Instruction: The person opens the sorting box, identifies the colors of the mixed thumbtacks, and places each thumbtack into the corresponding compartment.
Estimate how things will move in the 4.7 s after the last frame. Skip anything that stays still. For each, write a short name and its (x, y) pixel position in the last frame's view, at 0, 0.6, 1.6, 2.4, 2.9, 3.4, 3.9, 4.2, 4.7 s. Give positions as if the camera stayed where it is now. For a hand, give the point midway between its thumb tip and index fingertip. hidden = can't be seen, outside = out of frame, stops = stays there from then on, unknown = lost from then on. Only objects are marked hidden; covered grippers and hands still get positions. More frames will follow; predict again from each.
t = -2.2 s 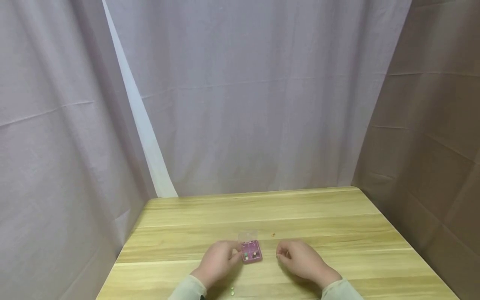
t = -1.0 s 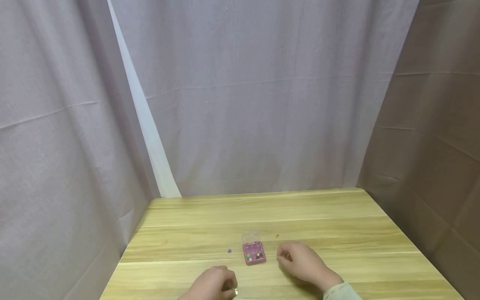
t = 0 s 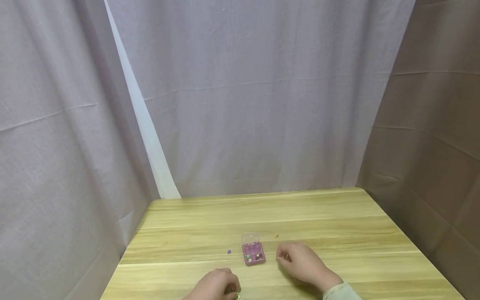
yellow thumbtack: (237, 292) hidden hidden (248, 261) stops
left hand: (247, 293) (245, 288) (255, 255) (255, 257) (250, 267) (248, 295) stops

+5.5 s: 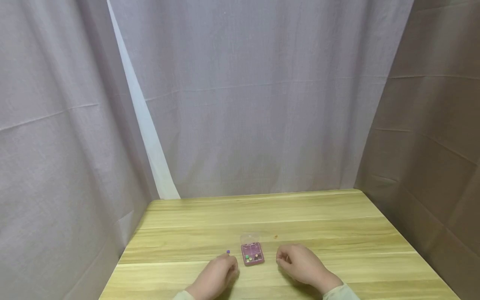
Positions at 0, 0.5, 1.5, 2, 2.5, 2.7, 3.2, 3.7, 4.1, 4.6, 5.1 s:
orange thumbtack: (275, 237) (275, 237) (275, 237) (275, 237) (275, 237) (275, 237) (275, 237) (275, 237) (276, 235) (276, 236) (264, 241)
left hand: (245, 270) (254, 259) (256, 258) (246, 263) (236, 269) stops
right hand: (285, 260) (287, 260) (289, 260) (289, 260) (287, 260) (286, 258) (289, 241) (286, 234) (284, 235) (283, 235) (273, 243)

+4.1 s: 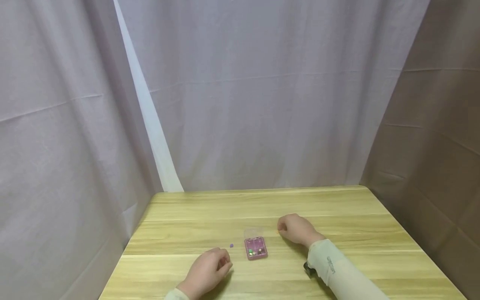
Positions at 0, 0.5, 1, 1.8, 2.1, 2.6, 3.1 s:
orange thumbtack: (280, 231) (280, 231) (268, 237) (259, 240) stops
right hand: (288, 230) (287, 231) (276, 238) (267, 241) (267, 243) (276, 235) (287, 230)

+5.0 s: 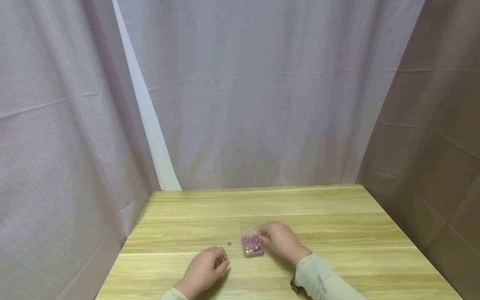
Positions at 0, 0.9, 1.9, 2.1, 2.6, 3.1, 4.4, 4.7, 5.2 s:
purple thumbtack: (229, 243) (229, 243) (229, 243) (229, 243) (230, 243) (230, 243) (249, 241) stops
left hand: (236, 262) (235, 253) (236, 243) (237, 243) (238, 245) (238, 244) (258, 242) stops
right hand: (266, 236) (266, 238) (280, 234) stops

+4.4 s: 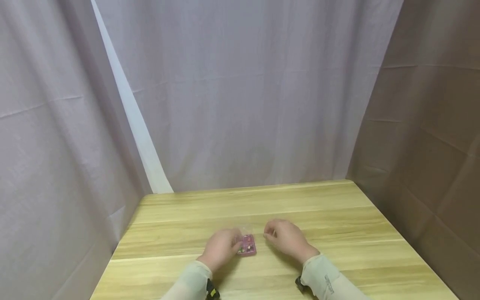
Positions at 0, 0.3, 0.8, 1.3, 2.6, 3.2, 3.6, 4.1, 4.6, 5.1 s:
purple thumbtack: hidden hidden hidden hidden (223, 245) (230, 243) (235, 240) (238, 240) stops
left hand: (250, 242) (251, 241) (250, 240) (239, 237) (233, 244) (238, 241) (245, 238) (248, 239) (249, 239) (243, 238)

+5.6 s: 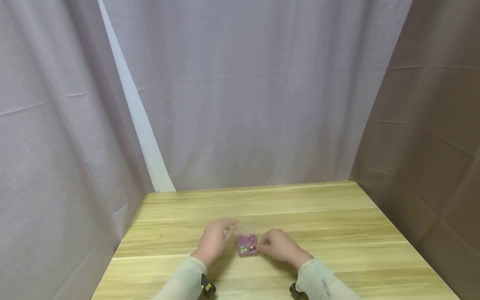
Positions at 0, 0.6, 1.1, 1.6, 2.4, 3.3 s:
left hand: (245, 223) (247, 226) (245, 233) (249, 243) (252, 253) (252, 254)

